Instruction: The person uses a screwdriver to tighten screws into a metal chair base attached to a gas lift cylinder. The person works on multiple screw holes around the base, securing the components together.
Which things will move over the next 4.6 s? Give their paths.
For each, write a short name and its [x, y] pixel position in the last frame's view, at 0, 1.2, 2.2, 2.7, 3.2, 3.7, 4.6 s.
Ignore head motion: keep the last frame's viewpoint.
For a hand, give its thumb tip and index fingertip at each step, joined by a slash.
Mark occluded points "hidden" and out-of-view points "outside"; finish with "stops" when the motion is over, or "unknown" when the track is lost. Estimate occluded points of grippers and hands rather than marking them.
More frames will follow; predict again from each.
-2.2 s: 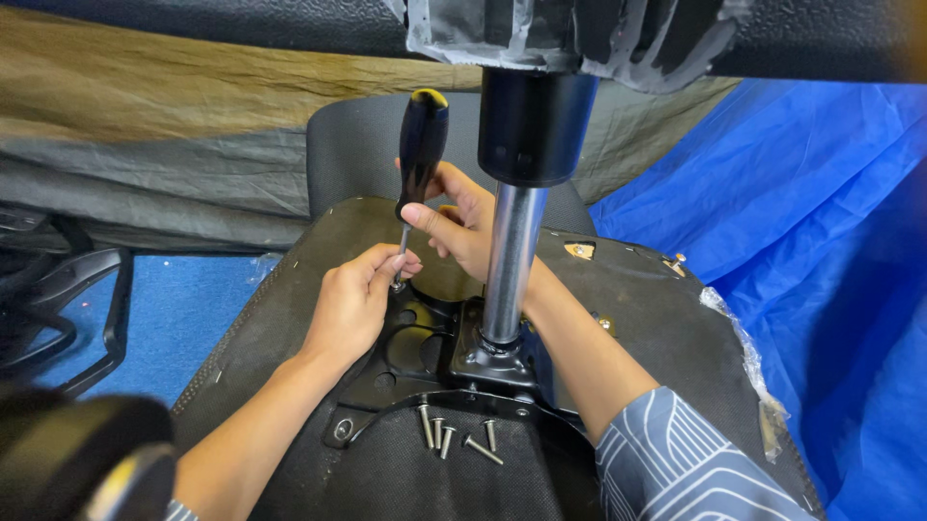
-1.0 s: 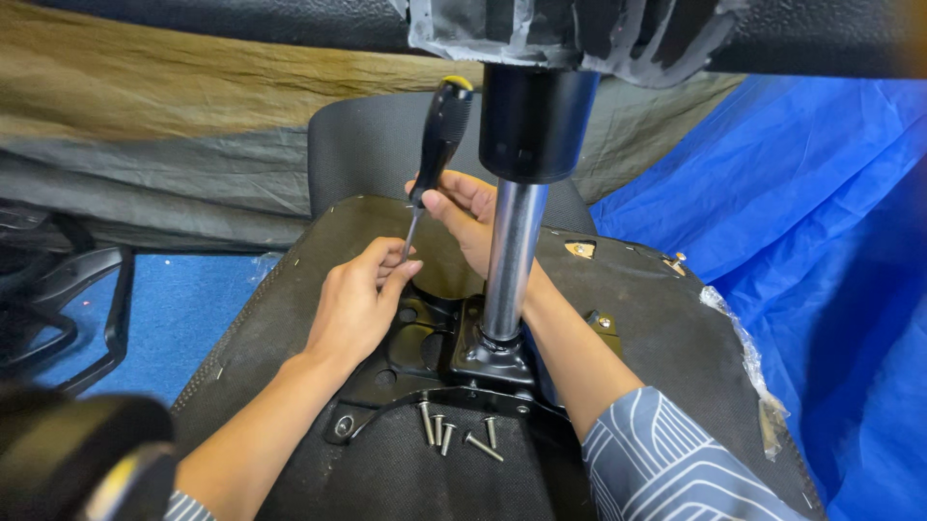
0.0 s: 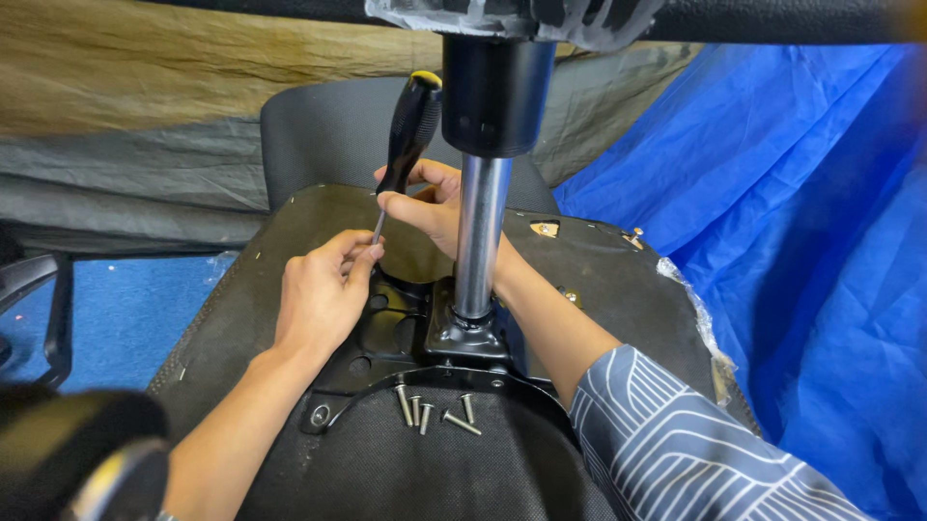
black and yellow screwdriver: [403, 156] [384, 153] [359, 147] [374, 145] [370, 142] [379, 143] [390, 148]
left hand: [373, 250]/[373, 234] [374, 246]/[386, 237] [371, 241]/[383, 226] [370, 235]/[387, 236] [376, 229]/[392, 229] [381, 234]/[395, 231] [385, 240]/[383, 232]
right hand: [385, 204]/[382, 180] [369, 200]/[375, 177] [355, 185]/[359, 156] [358, 197]/[362, 165] [369, 194]/[367, 148] [369, 184]/[367, 158] [375, 190]/[392, 152]

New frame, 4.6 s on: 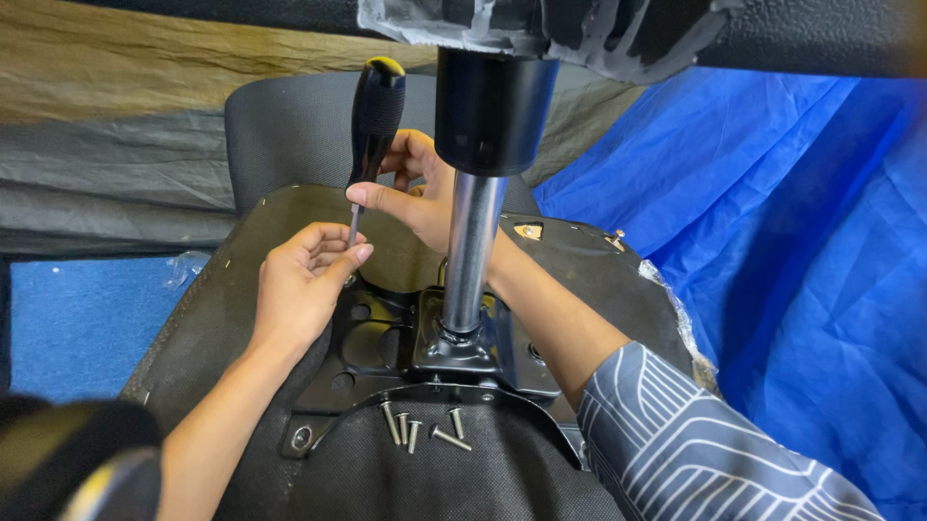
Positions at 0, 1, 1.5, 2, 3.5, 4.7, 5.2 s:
right hand: [354, 197]/[371, 156] [354, 186]/[347, 153] [347, 187]/[348, 160] [344, 190]/[346, 163] [337, 174]/[352, 167] [347, 180]/[347, 140] [334, 196]/[340, 163]

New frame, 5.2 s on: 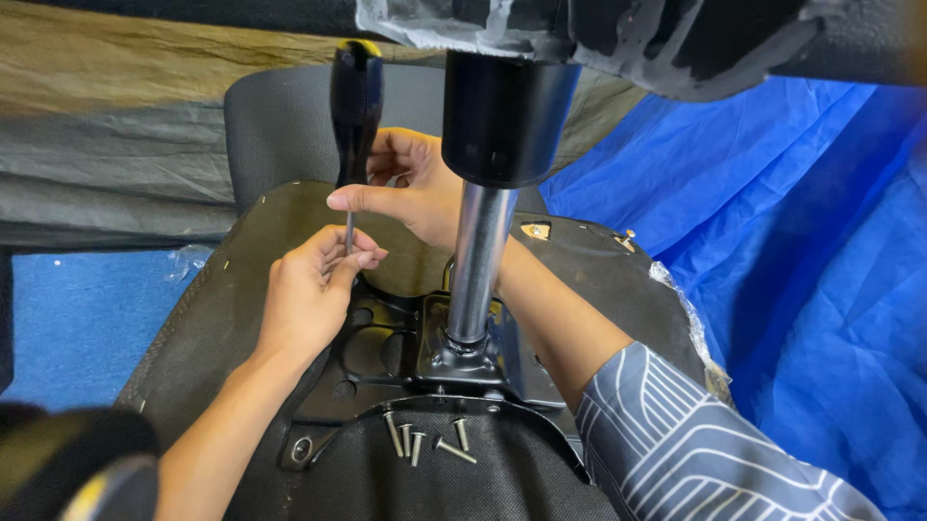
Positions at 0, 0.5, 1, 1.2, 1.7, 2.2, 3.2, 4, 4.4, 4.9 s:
black and yellow screwdriver: [353, 145] [357, 144] [365, 147] [365, 147] [361, 142] [376, 144] [353, 140] [358, 138] [355, 138] [370, 137]
left hand: [360, 254]/[370, 247] [350, 239]/[368, 241] [349, 257]/[374, 217] [346, 257]/[373, 232] [362, 251]/[374, 225] [359, 248]/[374, 236] [365, 246]/[378, 231] [355, 236]/[373, 238] [359, 240]/[366, 237] [355, 253]/[369, 230]
right hand: [334, 198]/[340, 162] [343, 189]/[336, 168] [349, 179]/[329, 137] [346, 188]/[336, 170] [360, 187]/[347, 154] [346, 184]/[353, 164] [344, 185]/[349, 162] [345, 185]/[347, 154] [339, 182]/[342, 162] [357, 176]/[350, 141]

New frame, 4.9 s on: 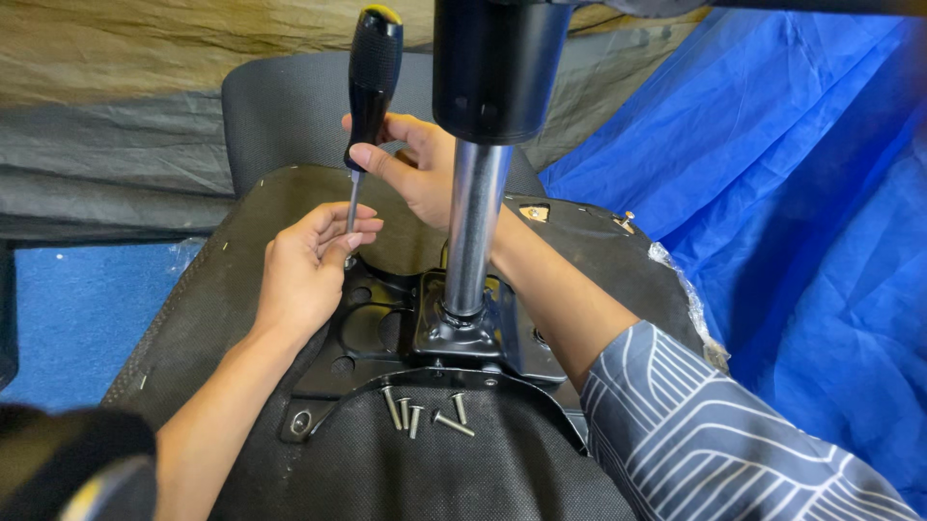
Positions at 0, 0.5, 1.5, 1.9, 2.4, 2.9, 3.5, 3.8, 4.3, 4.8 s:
right hand: [355, 154]/[348, 120] [341, 153]/[344, 135] [349, 158]/[354, 121] [346, 167]/[353, 139] [350, 162]/[348, 126] [345, 164]/[352, 124] [341, 165]/[345, 134] [357, 151]/[350, 116] [364, 149]/[346, 120] [352, 162]/[353, 132]

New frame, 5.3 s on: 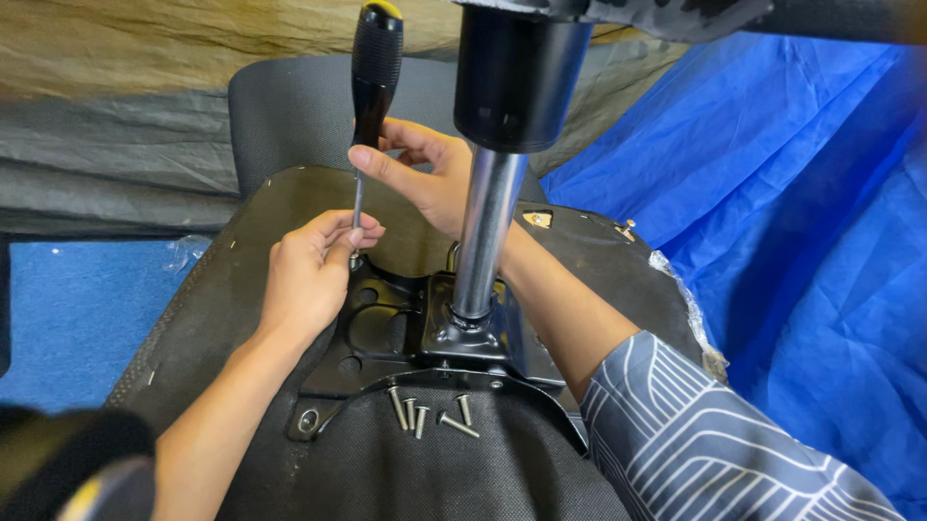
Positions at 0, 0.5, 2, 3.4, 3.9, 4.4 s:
black and yellow screwdriver: [369, 116] [362, 120] [360, 119] [360, 112] [361, 110] [348, 111]
left hand: [353, 231]/[370, 222] [357, 225]/[370, 216] [362, 227]/[367, 204] [363, 229]/[363, 210] [347, 231]/[357, 192] [360, 230]/[353, 199]
right hand: [361, 161]/[362, 134] [358, 169]/[355, 138] [339, 168]/[345, 142] [341, 165]/[340, 131] [345, 151]/[345, 111] [355, 153]/[344, 119]

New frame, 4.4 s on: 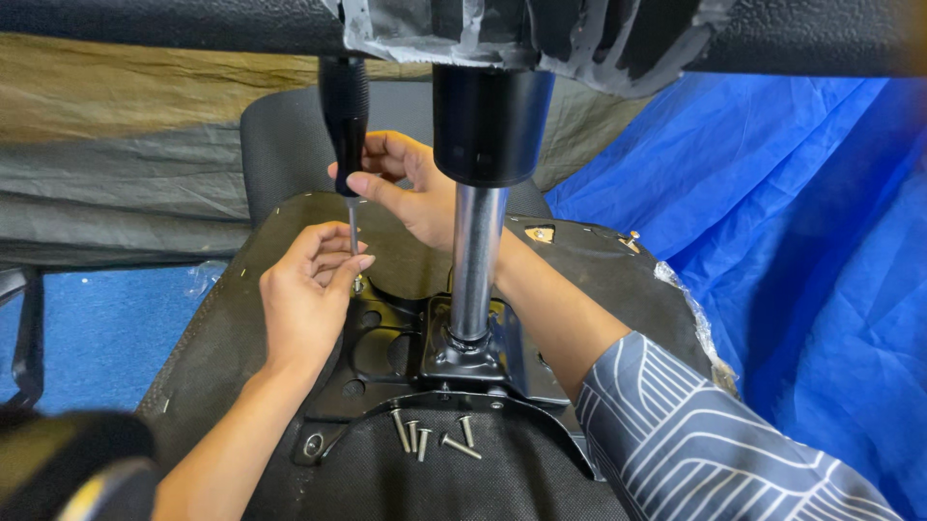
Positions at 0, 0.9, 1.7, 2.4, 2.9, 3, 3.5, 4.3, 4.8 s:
black and yellow screwdriver: [348, 142] [362, 147] [347, 143] [357, 148] [374, 153] [373, 155] [364, 151] [359, 149] [348, 146]
left hand: [363, 255]/[355, 225] [354, 256]/[367, 233] [355, 251]/[366, 236] [364, 253]/[369, 246] [366, 259]/[370, 238] [361, 259]/[377, 234] [366, 255]/[368, 239] [371, 253]/[382, 253] [365, 251]/[382, 249]
right hand: [355, 182]/[345, 149] [354, 178]/[342, 153] [344, 193]/[334, 165] [357, 174]/[346, 138] [346, 205]/[362, 162] [347, 208]/[371, 162] [344, 195]/[352, 160] [338, 182]/[343, 150] [338, 177]/[329, 146]

